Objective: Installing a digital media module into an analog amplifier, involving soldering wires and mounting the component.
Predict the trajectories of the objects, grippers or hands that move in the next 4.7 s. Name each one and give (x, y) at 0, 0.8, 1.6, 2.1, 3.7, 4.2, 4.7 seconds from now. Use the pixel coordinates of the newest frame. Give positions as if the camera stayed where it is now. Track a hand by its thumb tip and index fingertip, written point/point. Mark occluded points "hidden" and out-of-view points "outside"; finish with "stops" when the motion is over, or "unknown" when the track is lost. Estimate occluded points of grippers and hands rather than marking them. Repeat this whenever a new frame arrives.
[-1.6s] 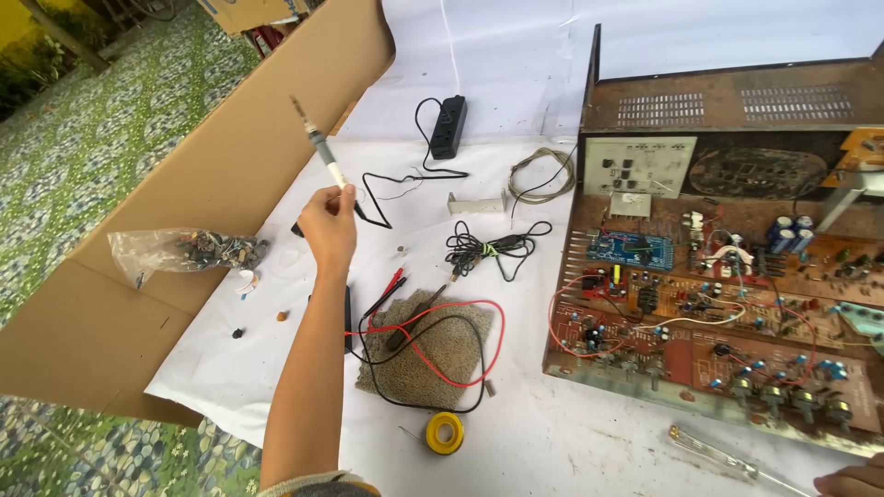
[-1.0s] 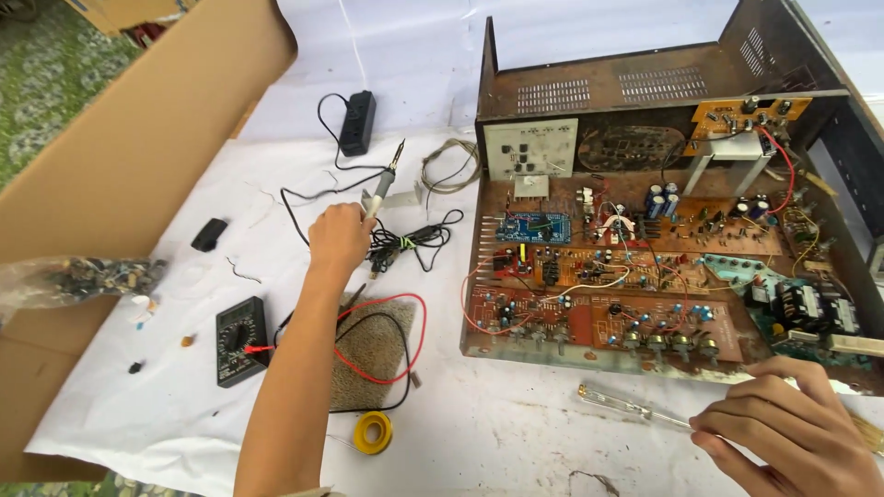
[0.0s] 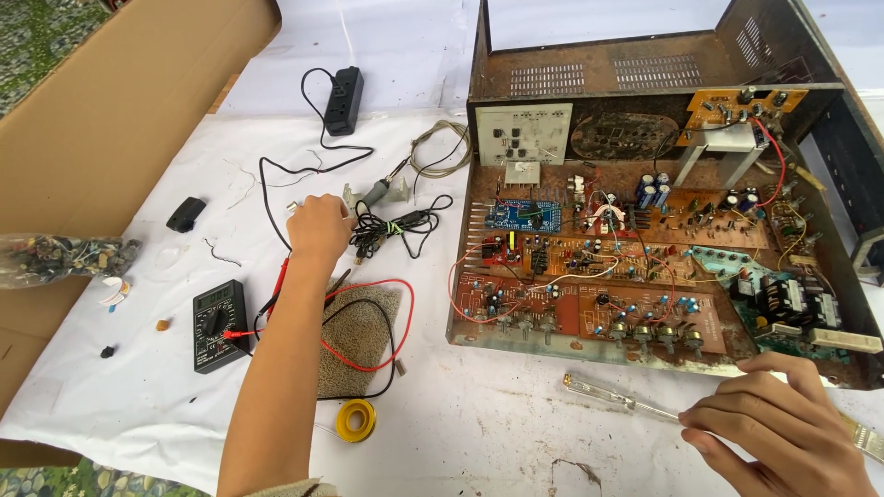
soldering iron with white and grey handle: (374, 193) (340, 160) (318, 143) (360, 164) (372, 167) (372, 166) (364, 170)
bent metal soldering iron stand: (389, 195) (389, 195) (368, 181) (392, 180) stops
left hand: (353, 220)/(344, 220) (332, 203)/(325, 200) (321, 183)/(317, 182) (351, 196)/(347, 194) (361, 201)/(363, 178) (366, 198)/(364, 173) (351, 201)/(359, 181)
right hand: (686, 432)/(682, 422) (464, 227)/(474, 233) (396, 179)/(399, 182) (410, 166)/(418, 160) unknown

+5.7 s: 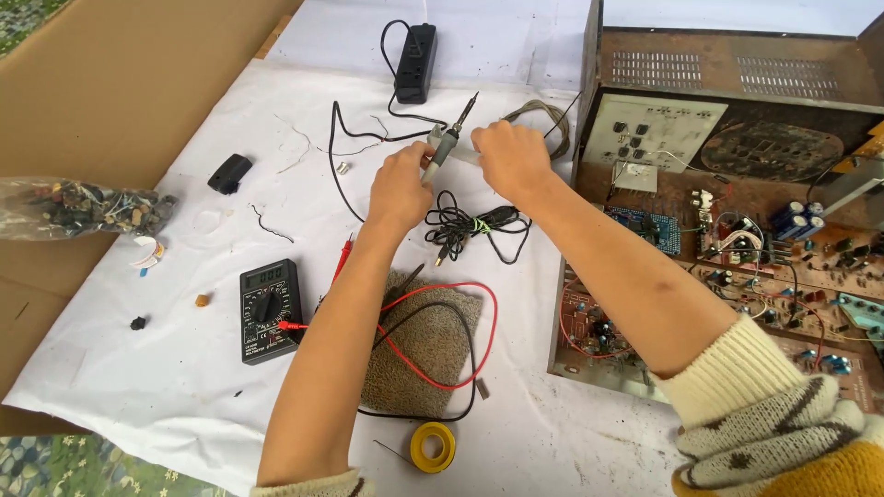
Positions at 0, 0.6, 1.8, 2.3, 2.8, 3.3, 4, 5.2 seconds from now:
soldering iron with white and grey handle: (443, 148) (458, 147) (457, 152) (474, 168) stops
left hand: (422, 188)/(429, 156) (440, 188)/(444, 156) (448, 179)/(447, 162) (506, 156)/(506, 125) (866, 487)/(857, 461) outside/(845, 481) outside/(863, 493) outside/(860, 495)
right hand: (484, 158)/(486, 153) (489, 154)/(491, 161) (643, 233)/(630, 219) outside outside outside outside outside

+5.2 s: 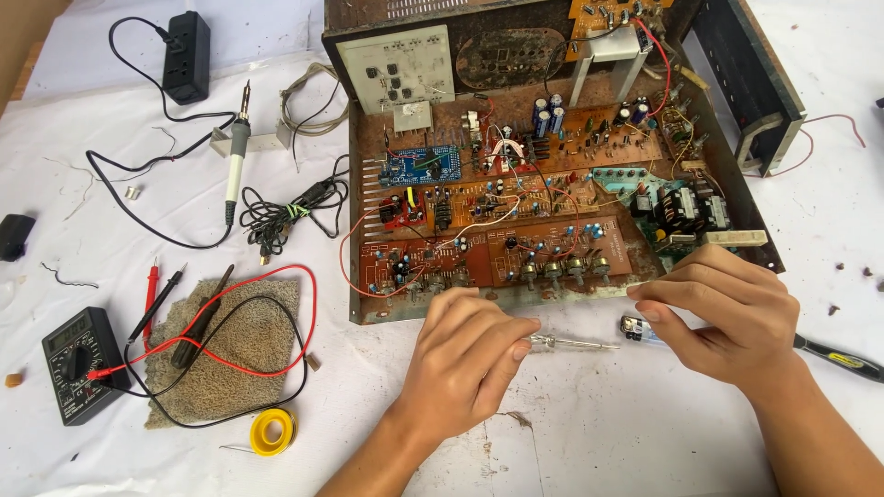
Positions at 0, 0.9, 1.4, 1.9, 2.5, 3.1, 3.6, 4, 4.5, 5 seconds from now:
left hand: (523, 343)/(533, 330) (540, 364)/(542, 353) (543, 366)/(545, 356) (545, 371)/(547, 358) (545, 371)/(548, 357) (544, 370)/(548, 358) (543, 374)/(546, 360) (547, 376)/(555, 367) (540, 356)/(525, 367) (524, 358)/(535, 355)
right hand: (646, 298)/(642, 299) (538, 176)/(542, 176) (541, 180)/(542, 178) (557, 210)/(547, 216) (563, 216)/(557, 230) (560, 217)/(549, 222) (558, 203)/(575, 237) (686, 209)/(710, 210) (802, 201)/(807, 205) (706, 252)/(721, 229)

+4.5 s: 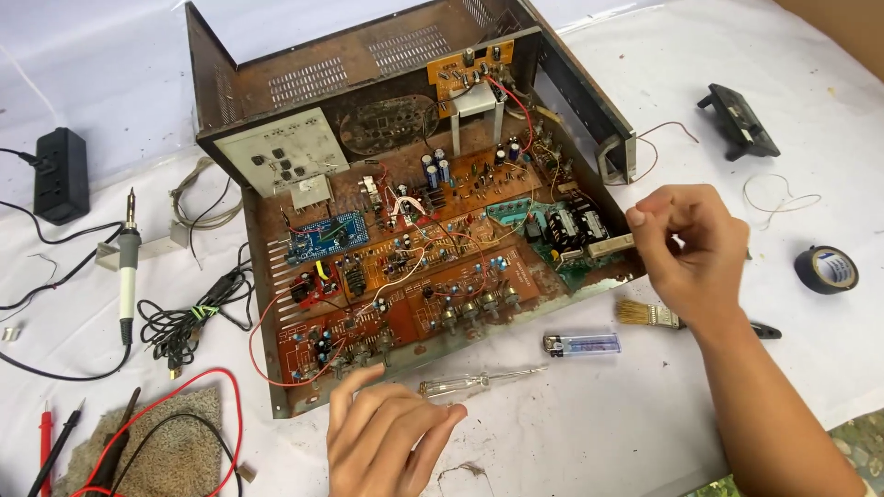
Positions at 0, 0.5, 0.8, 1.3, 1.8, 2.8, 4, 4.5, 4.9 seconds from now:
left hand: (458, 406)/(447, 421) (442, 413)/(450, 408) (441, 424)/(451, 417) (447, 436)/(450, 422) (449, 437)/(451, 422) stops
right hand: (641, 209)/(645, 213) (592, 263)/(597, 241) (593, 270)/(595, 249) (592, 270)/(589, 242) (596, 268)/(591, 243) (598, 267)/(593, 250) (590, 276)/(588, 223) stops

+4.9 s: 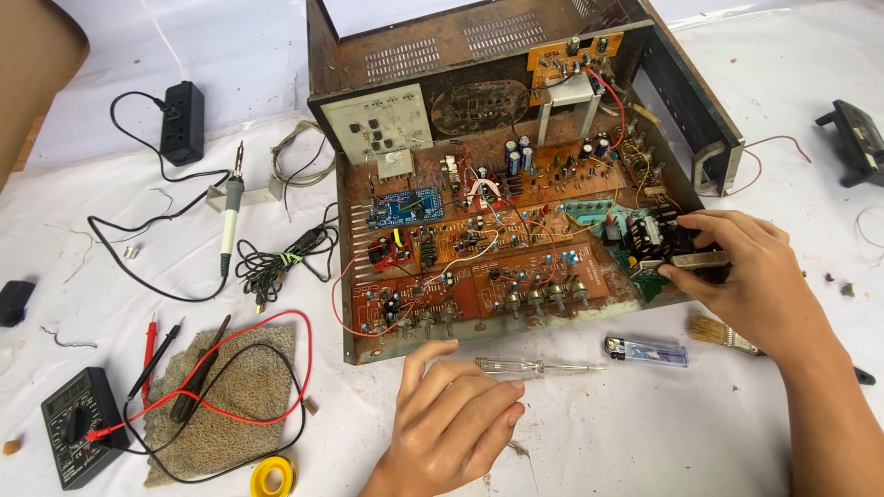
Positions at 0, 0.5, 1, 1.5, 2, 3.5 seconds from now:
left hand: (513, 404)/(515, 394) (513, 406)/(516, 395) (515, 405)/(515, 396) (514, 406)/(514, 394) (506, 440)/(503, 404) (489, 438)/(478, 379)
right hand: (666, 279)/(678, 226) (665, 279)/(678, 227) (666, 278)/(679, 228) (666, 282)/(679, 227) (663, 290)/(676, 226) (667, 256)/(673, 227)

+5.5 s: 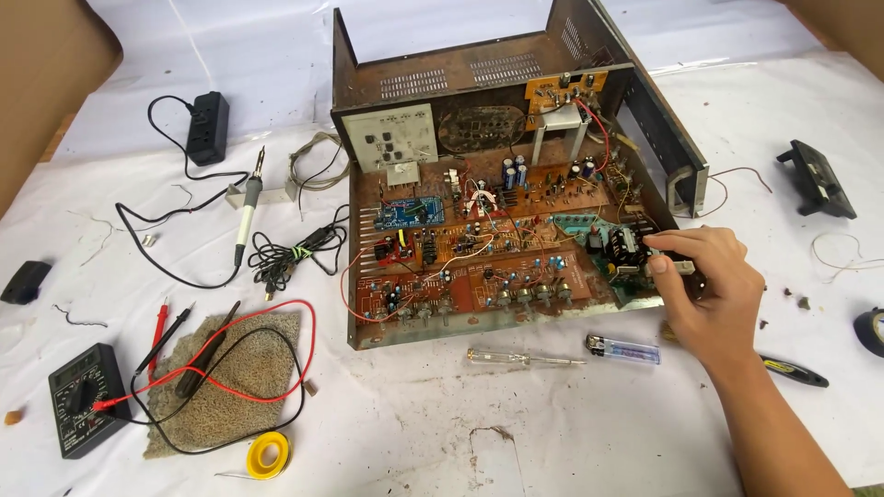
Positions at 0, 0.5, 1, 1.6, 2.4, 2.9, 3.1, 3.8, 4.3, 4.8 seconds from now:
right hand: (657, 253)/(652, 249) (669, 253)/(658, 247) (673, 253)/(662, 250) (565, 320)/(563, 290) (566, 310)/(561, 289) (604, 282)/(608, 270) (608, 279)/(609, 274) (640, 267)/(628, 274) (676, 272)/(661, 282) (727, 292)/(706, 300)

